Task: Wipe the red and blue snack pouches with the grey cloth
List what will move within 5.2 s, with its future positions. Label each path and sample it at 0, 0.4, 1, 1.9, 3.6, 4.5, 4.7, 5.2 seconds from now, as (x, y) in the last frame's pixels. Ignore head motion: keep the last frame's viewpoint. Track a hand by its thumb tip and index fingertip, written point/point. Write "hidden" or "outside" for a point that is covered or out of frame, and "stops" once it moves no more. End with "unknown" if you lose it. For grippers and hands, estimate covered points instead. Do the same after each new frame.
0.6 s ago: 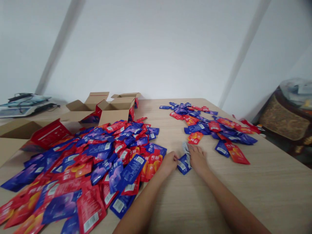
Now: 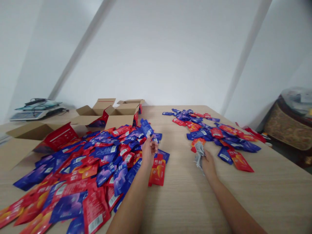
grey cloth: (199, 153) (201, 152) (189, 157) (204, 154) (193, 157) (191, 161) (198, 160) (194, 168)
blue snack pouch: (147, 129) (124, 131) (124, 131) hidden hidden hidden hidden hidden
red snack pouch: (196, 144) (197, 143) (190, 146) (183, 156) (191, 165) (185, 162) stops
left hand: (153, 137)/(157, 139) (193, 148)/(191, 147) (189, 154)/(190, 156) (182, 165)/(182, 154) (193, 164)/(195, 168) (184, 164)/(185, 166) (182, 160)/(183, 161) (181, 164)/(185, 160)
right hand: (201, 155)/(198, 149) (204, 153)/(202, 145) (194, 157)/(187, 149) (205, 153)/(203, 146) (195, 155)/(194, 147) (194, 159)/(187, 153) (203, 158)/(197, 151) (196, 159)/(190, 151)

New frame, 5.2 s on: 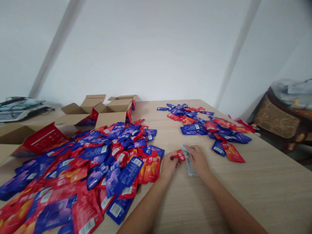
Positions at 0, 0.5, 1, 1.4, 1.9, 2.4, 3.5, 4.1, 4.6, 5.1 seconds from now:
grey cloth: (189, 162) (185, 157) (189, 156) (186, 161) (191, 157) (189, 155) (191, 159) (182, 166) (179, 187) (198, 158)
red snack pouch: (180, 155) (182, 151) (182, 155) (180, 157) (151, 129) (130, 130) stops
blue snack pouch: hidden hidden hidden (189, 131) (189, 131) (189, 131) (183, 154) (185, 152) (185, 151) (183, 146)
left hand: (176, 160)/(179, 155) (178, 158)/(180, 158) (178, 159)/(175, 153) (180, 161)/(181, 158) (153, 135)/(152, 138) (183, 132)/(180, 132) (177, 156)/(178, 159) (176, 156)/(177, 158) (176, 155)/(176, 158) (176, 152)/(177, 152)
right hand: (191, 154)/(184, 146) (188, 155)/(182, 148) (192, 153)/(186, 147) (190, 156)/(186, 148) (196, 153)/(191, 146) (193, 151)/(189, 144) (192, 155)/(187, 147) (188, 159)/(182, 150) (181, 167)/(177, 163) (202, 148)/(198, 140)

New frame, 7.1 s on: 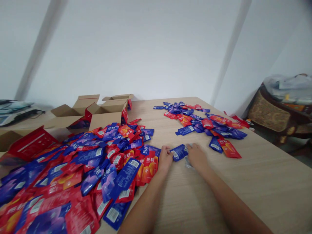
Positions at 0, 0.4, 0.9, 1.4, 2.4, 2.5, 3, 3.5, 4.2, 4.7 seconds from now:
grey cloth: (188, 159) (194, 160) (190, 156) (190, 152) (187, 160) (176, 166) (183, 159) (187, 159) (191, 158) (194, 160)
blue snack pouch: (179, 153) (154, 131) (149, 125) stops
blue snack pouch: (185, 130) (185, 130) (186, 130) (190, 139) (178, 152) (182, 152) (177, 155) (178, 153) (179, 153) (173, 150)
left hand: (172, 154)/(170, 149) (147, 138)/(144, 139) (179, 137)/(179, 132) (186, 145)/(185, 139) (173, 155)/(176, 157) (173, 155)/(176, 158) (173, 155)/(176, 161) (173, 155)/(175, 160) (174, 156)/(175, 160) (170, 152)/(170, 154)
right hand: (190, 154)/(186, 147) (197, 152)/(193, 145) (194, 150)/(190, 143) (194, 146)/(190, 137) (188, 152)/(183, 144) (180, 157)/(173, 149) (186, 154)/(181, 148) (190, 153)/(186, 146) (194, 150)/(189, 144) (193, 150)/(192, 151)

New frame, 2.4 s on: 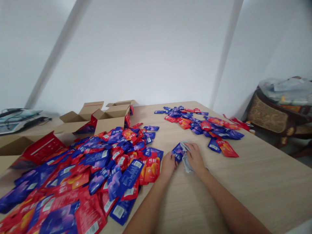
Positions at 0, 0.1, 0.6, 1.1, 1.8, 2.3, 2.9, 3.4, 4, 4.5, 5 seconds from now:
grey cloth: (187, 160) (177, 167) (185, 161) (188, 160) (192, 160) (195, 162) (190, 162) (184, 164) (188, 160) (181, 169) (176, 174)
blue snack pouch: (178, 152) (182, 152) (178, 156) (179, 154) (180, 153) (173, 150) (119, 129) hidden hidden hidden hidden
red snack pouch: (184, 123) (184, 123) (184, 123) (184, 123) (184, 123) (184, 123) (184, 123) (184, 121) (179, 150) (176, 160) (184, 157)
left hand: (173, 155)/(177, 157) (174, 156)/(177, 159) (174, 156)/(177, 161) (174, 155)/(176, 161) (175, 156)/(176, 160) (171, 153)/(171, 155) (155, 129)/(156, 131) (187, 128)/(188, 123) (175, 154)/(180, 157) (171, 162)/(175, 160) (168, 158)/(172, 158)
right hand: (188, 152)/(183, 144) (181, 157)/(174, 150) (186, 155)/(181, 149) (190, 153)/(186, 147) (194, 151)/(189, 145) (193, 151)/(192, 152) (190, 151)/(188, 151) (187, 150)/(183, 149) (188, 149)/(185, 146) (180, 158)/(175, 154) (179, 161)/(174, 156)

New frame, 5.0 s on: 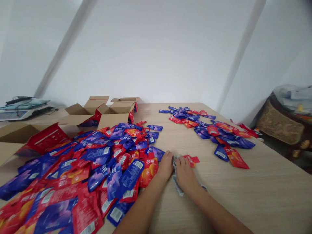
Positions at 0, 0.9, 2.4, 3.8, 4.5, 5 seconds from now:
grey cloth: (177, 177) (180, 167) (190, 152) (206, 168) stops
red snack pouch: (188, 161) (177, 159) (112, 133) stops
bunch of red and blue snack pouches: (181, 117) (181, 117) (181, 117) (180, 122) (187, 138) (194, 142)
left hand: (171, 161)/(176, 161) (177, 167)/(178, 167) (174, 133)/(171, 129) (175, 114)/(171, 111) (188, 128)/(181, 125) unknown
right hand: (183, 165)/(178, 159) (185, 162)/(177, 155) (195, 147)/(189, 142) unknown

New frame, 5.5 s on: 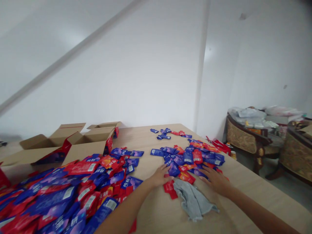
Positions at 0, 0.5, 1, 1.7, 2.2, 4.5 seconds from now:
grey cloth: (194, 200) (194, 200) (194, 200) (194, 200) (194, 200) (168, 203)
bunch of red and blue snack pouches: (179, 169) (173, 176) (173, 176) (173, 176) (173, 176) hidden
small bunch of mostly blue snack pouches: (167, 133) (167, 133) (165, 134) (170, 136) (174, 144) (170, 154)
left hand: (173, 177)/(171, 166) (161, 133)/(161, 132) (162, 131)/(160, 129) (172, 133)/(170, 131) (177, 144)/(175, 141) unknown
right hand: (202, 174)/(200, 170) (183, 136)/(184, 133) (174, 132)/(176, 130) (174, 135)/(175, 132) (176, 146)/(177, 143) (175, 207)/(165, 203)

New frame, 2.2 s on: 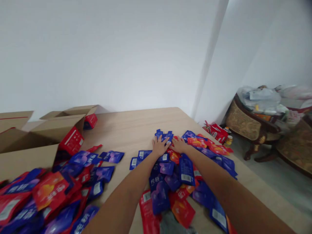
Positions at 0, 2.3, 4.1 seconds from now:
grey cloth: (173, 226) outside (170, 197)
small bunch of mostly blue snack pouches: (166, 140) (151, 207) (151, 207)
right hand: (168, 146)/(170, 140) outside (172, 217)/(167, 207)

